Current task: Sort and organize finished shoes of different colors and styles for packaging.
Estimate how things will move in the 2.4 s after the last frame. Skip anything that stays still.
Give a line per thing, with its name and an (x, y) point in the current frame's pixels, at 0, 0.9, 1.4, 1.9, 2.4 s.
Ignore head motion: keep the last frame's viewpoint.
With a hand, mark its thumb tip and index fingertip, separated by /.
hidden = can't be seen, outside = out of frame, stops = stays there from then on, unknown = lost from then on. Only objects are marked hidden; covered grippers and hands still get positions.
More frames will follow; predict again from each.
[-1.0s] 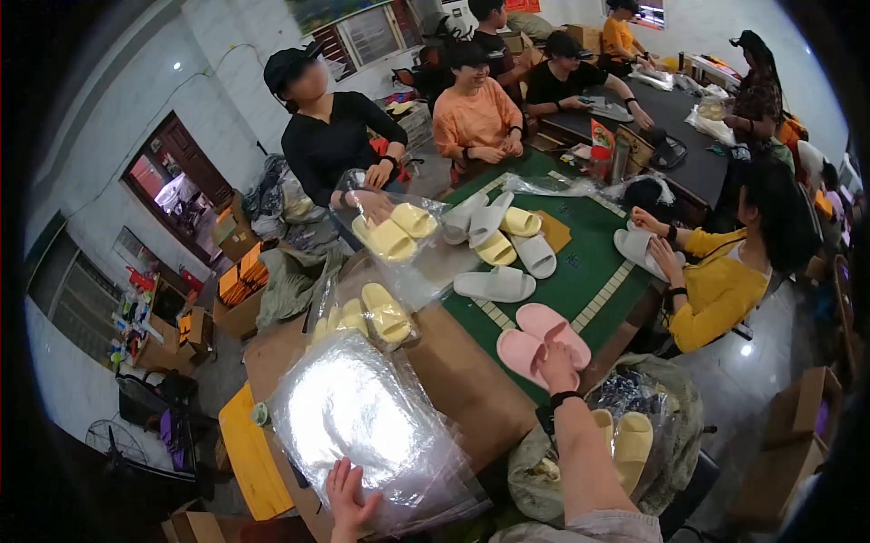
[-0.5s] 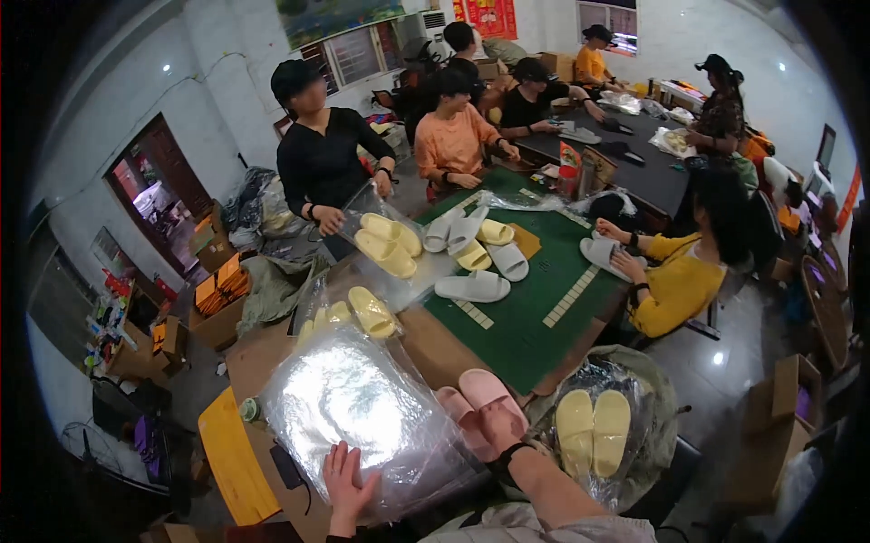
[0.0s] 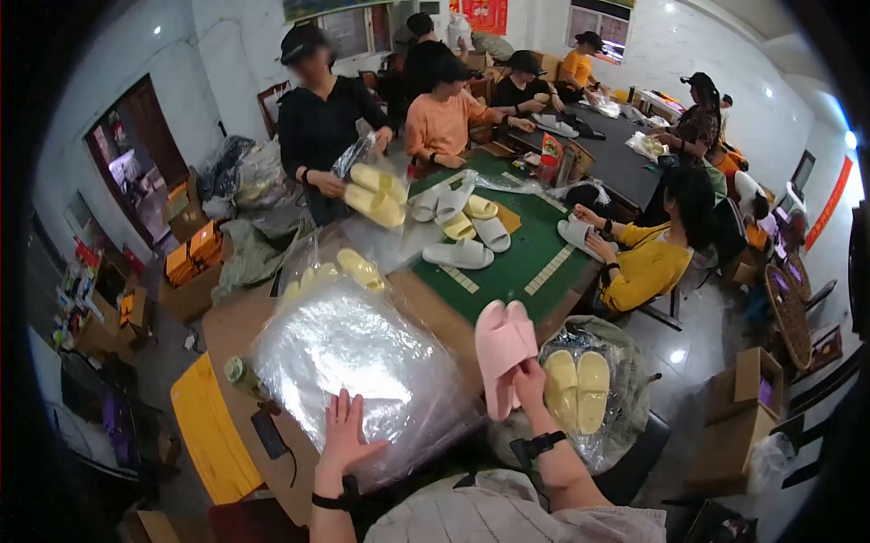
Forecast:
pair of pink slippers: (506, 356) (445, 419) (477, 403) (443, 432) (449, 433)
left hand: (386, 442)/(355, 397) (363, 403)/(358, 384) (382, 422)/(372, 400) (365, 404)/(370, 395) (363, 400)/(367, 391)
right hand: (514, 363)/(515, 360) (471, 417)/(463, 404) (497, 403)/(499, 397) (470, 434)/(467, 423) (469, 435)/(470, 426)

